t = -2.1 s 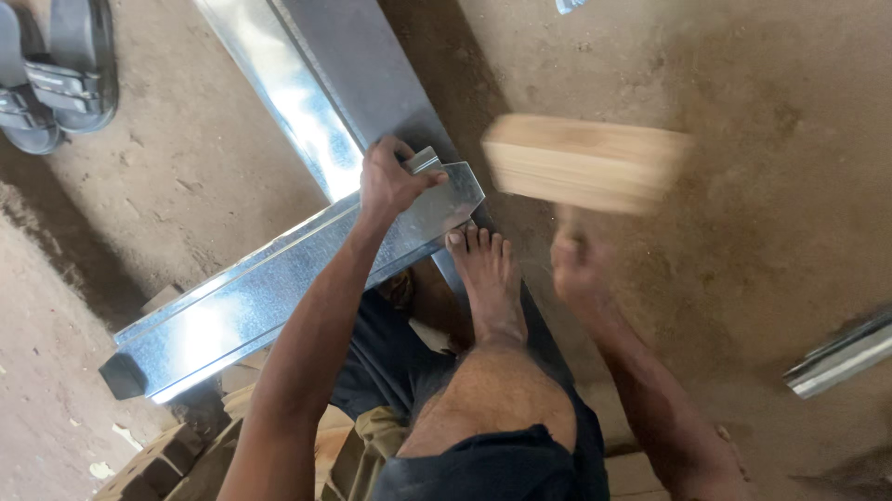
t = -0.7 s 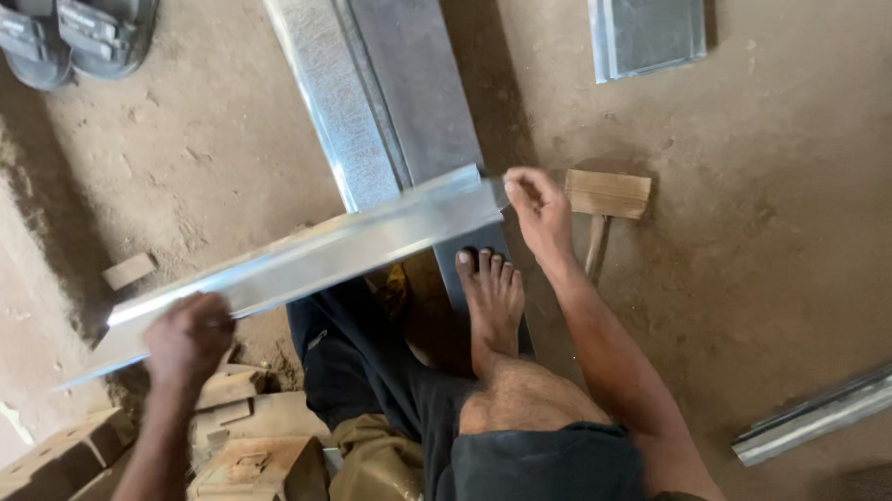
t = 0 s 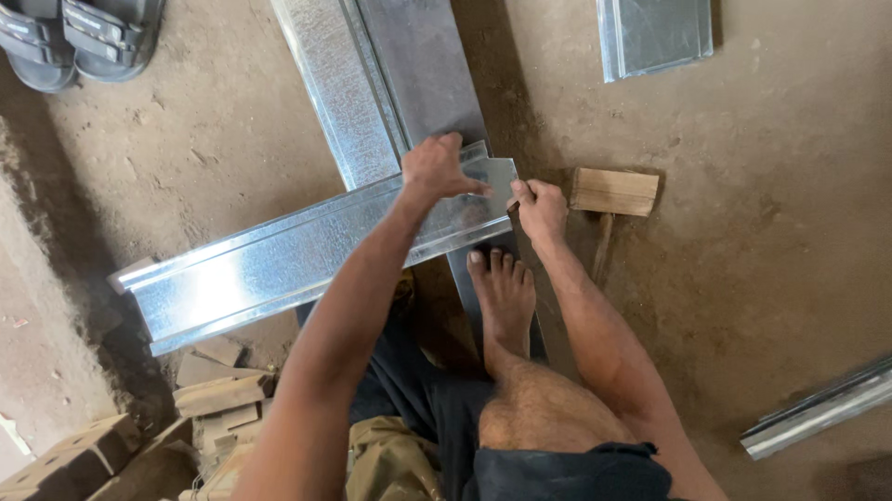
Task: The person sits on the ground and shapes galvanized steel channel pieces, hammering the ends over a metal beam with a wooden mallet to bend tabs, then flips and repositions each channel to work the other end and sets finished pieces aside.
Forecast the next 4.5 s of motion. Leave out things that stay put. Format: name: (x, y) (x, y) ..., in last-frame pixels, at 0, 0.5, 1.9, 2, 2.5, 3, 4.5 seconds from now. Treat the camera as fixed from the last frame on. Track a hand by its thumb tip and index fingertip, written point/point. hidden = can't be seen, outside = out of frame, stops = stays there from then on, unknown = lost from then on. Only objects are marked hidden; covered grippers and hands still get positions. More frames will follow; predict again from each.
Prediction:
wooden mallet: (612, 203) (612, 203) (831, 283) (631, 191) (649, 164) (617, 263) (584, 222)
galvanized steel channel: (318, 250) (322, 242) (321, 237) (323, 239) (321, 243) (331, 217) (329, 170)
left hand: (487, 195)/(452, 153) (487, 197)/(450, 156) (478, 197)/(443, 153) (476, 199)/(442, 157) (482, 193)/(450, 150) (401, 256)/(385, 204) (325, 215)/(354, 210)
right hand: (511, 175)/(514, 194) (513, 176)/(513, 196) (757, 318)/(699, 290) (630, 247)/(592, 258) (599, 218)/(564, 241) (507, 276)/(510, 272) (587, 206)/(598, 182)

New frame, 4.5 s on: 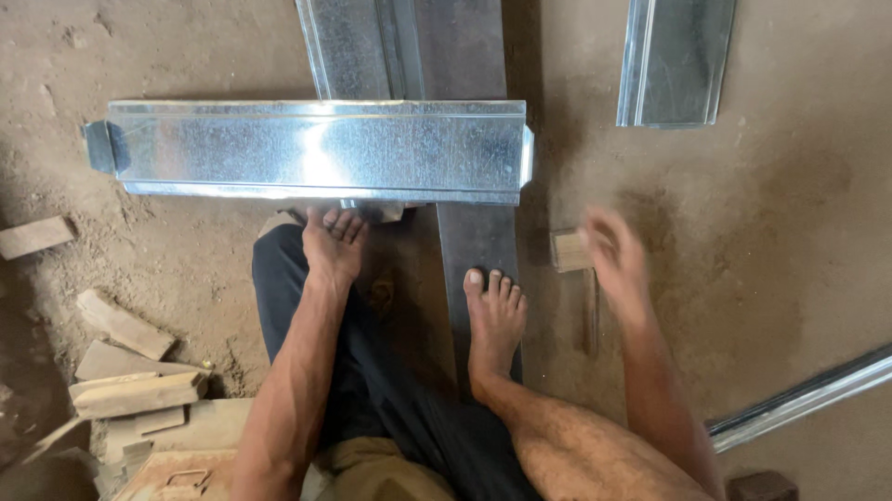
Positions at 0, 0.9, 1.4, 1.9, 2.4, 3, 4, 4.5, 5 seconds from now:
galvanized steel channel: (314, 150) outside (746, 6) (734, 15) stops
galvanized steel channel: (348, 49) (348, 49) (348, 49) (348, 49) (341, 60) (540, 142) (130, 345) (150, 333) (103, 268)
left hand: (302, 200)/(334, 199) (505, 155)/(474, 21) (504, 159)/(474, 25) (394, 202)/(401, 204) (368, 206)/(379, 209) (362, 183)/(383, 179) outside outside outside
right hand: (581, 240)/(592, 219) (654, 115)/(656, 117) (751, 85)/(706, 94) (610, 227)/(604, 214) (493, 236)/(486, 231) (727, 244)/(728, 252) (375, 230)/(381, 192) (377, 224)/(387, 198) (456, 235)/(459, 205)

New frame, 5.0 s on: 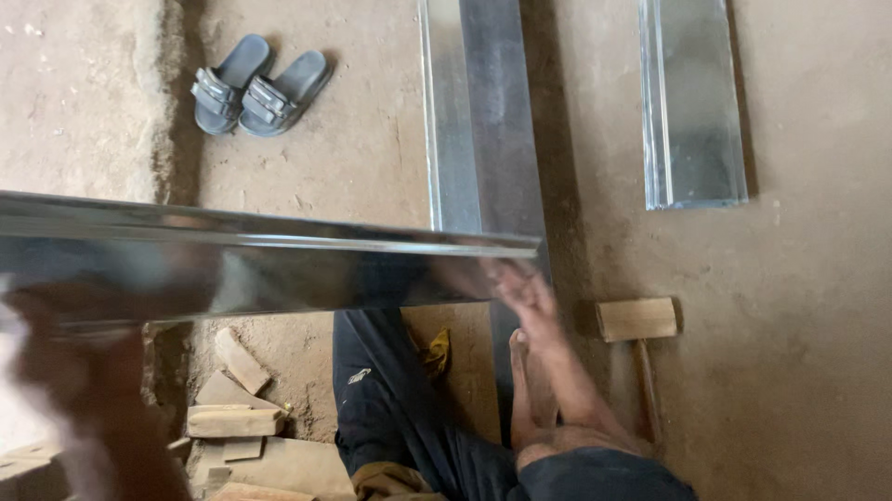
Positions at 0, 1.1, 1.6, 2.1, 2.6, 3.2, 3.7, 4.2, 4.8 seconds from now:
wooden mallet: (637, 330) (637, 329) (631, 292) (586, 319) (625, 305) (625, 305) (625, 305) (625, 305) (744, 315)
galvanized steel channel: (265, 264) (388, 305) (403, 301) (397, 301) (371, 303) (397, 287) (404, 280) (408, 279) (414, 281)
left hand: (60, 319)/(82, 284) (523, 285)/(503, 255) (521, 290)/(503, 261) (521, 288)/(505, 258) (291, 321)/(283, 296) (347, 342)/(350, 301) (522, 282)/(501, 243) stops
right hand: (500, 288)/(503, 266) (630, 410)/(632, 425) (620, 373)/(609, 380) (595, 393)/(602, 405) (575, 284)/(562, 298) (559, 278)/(554, 291) (558, 273)/(556, 286) (563, 278)/(560, 288) (695, 419)/(685, 428)

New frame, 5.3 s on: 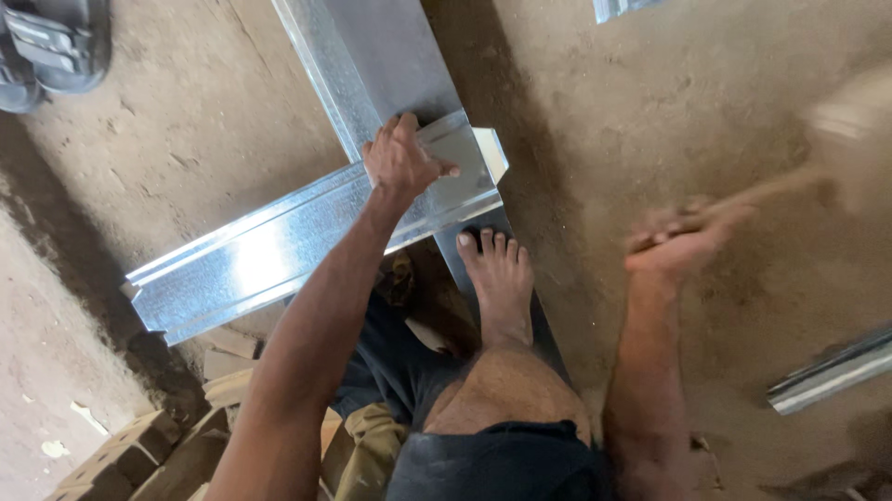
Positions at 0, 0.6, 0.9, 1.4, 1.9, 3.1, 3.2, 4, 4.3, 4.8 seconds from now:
wooden mallet: (843, 139) (633, 109) (568, 155) (588, 203) (352, 172) (645, 203) (645, 205) (639, 212) (631, 205) (566, 150)
galvanized steel channel: (309, 234) (305, 237) (297, 238) (301, 195) (293, 159) (242, 118) (232, 109) (299, 272) stops
left hand: (454, 173)/(417, 134) (456, 174)/(419, 132) (459, 174)/(418, 129) (302, 217)/(307, 200) (296, 100)/(307, 118) unknown
right hand: (730, 210)/(671, 209) (598, 174)/(573, 207) (577, 213)/(576, 245) (488, 246)/(480, 233) (410, 251)/(419, 244) (601, 267)/(608, 267) (600, 266)/(607, 268) (599, 275)/(607, 279) (596, 274)/(606, 280) (574, 241)/(581, 241)

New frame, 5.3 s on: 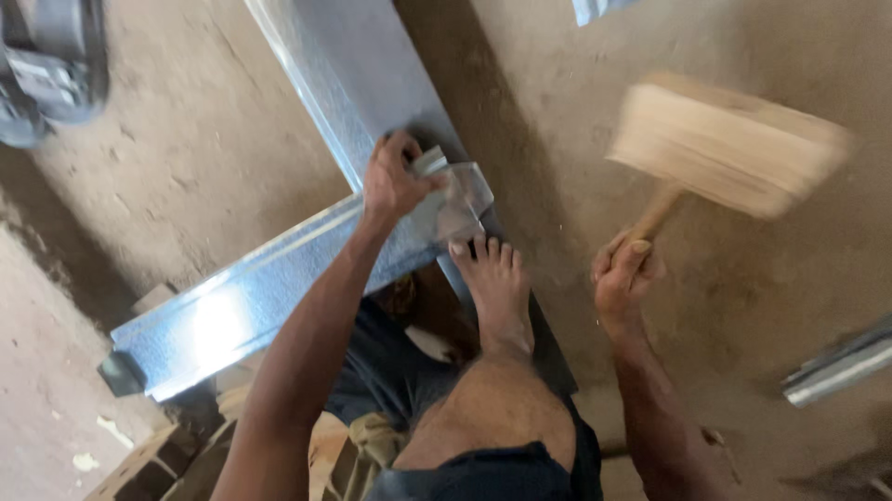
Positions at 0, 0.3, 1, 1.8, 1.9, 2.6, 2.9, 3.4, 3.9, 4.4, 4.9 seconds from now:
wooden mallet: (718, 153) (639, 148) (595, 144) (595, 144) (595, 144) (595, 144) (596, 151) (540, 148) (664, 113) (526, 139) (584, 220)
galvanized steel channel: (293, 278) (293, 278) (263, 283) (295, 259) (300, 256) (308, 246) (308, 243) (307, 246) (302, 248) (297, 254) (315, 224)
left hand: (443, 185)/(414, 158) (443, 186)/(414, 157) (234, 308)/(210, 298) (446, 174)/(412, 126) (461, 177)/(422, 128) (450, 181)/(415, 134) (452, 183)/(415, 138) (453, 185)/(416, 137) (454, 181)/(417, 133) (457, 179)/(421, 130) (325, 253)/(324, 217)
right hand: (619, 245)/(598, 258) (601, 244)/(588, 260) (486, 151)/(482, 174) (488, 150)/(490, 165) (487, 148)/(491, 164) (522, 160)/(514, 162) (587, 225)/(598, 233) (575, 223)/(589, 219) (613, 189)/(582, 212) (570, 195)/(558, 221) (488, 250)/(487, 241)

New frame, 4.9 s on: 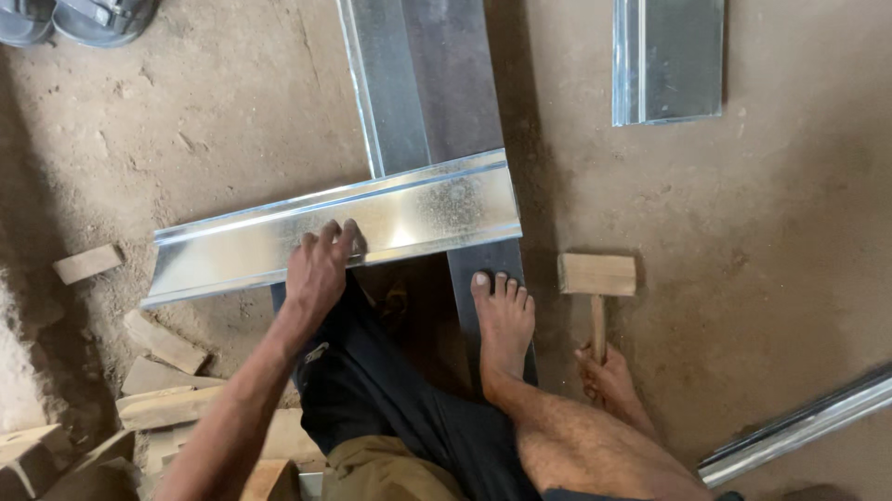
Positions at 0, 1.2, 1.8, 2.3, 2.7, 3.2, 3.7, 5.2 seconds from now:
wooden mallet: (598, 284) (584, 251) (605, 248) stops
galvanized steel channel: (334, 227) (327, 172) (350, 175) outside (696, 2) (678, 19) stops
galvanized steel channel: (382, 84) (382, 84) (382, 84) (382, 84) (382, 84) (382, 84) (366, 76) (182, 303)
left hand: (335, 257)/(348, 222) (313, 180)/(334, 188) (262, 188)/(303, 154) (492, 162)/(461, 43) (490, 167)/(460, 48) (418, 157)/(407, 148) (370, 192)/(380, 203) outside
right hand: (497, 293)/(496, 285) (567, 319)/(585, 301) (534, 240)/(546, 201) (673, 72)/(674, 73) (754, 70)/(711, 79) (671, 188)/(657, 177) (518, 234)/(512, 233) (388, 246)/(388, 210)

